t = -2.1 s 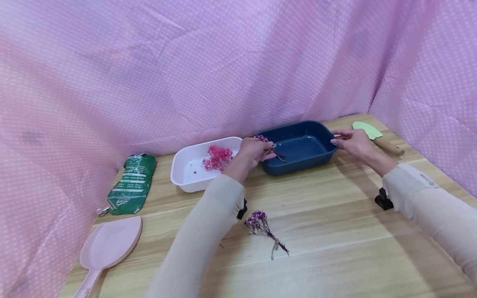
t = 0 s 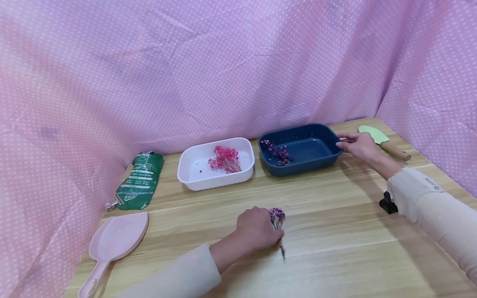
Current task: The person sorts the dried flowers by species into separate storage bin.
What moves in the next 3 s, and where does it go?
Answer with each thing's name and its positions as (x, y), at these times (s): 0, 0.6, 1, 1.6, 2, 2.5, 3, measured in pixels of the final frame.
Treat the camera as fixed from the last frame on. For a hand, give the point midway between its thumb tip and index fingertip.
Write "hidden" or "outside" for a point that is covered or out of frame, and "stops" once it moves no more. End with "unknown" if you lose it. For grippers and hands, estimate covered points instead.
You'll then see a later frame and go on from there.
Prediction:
purple dried flower bunch tied with twine: (279, 227) (275, 221) (274, 190) (275, 152) (276, 144) (282, 147) (283, 148)
left hand: (273, 236) (263, 236) (274, 204) (277, 159) (279, 149) (278, 149) (263, 155)

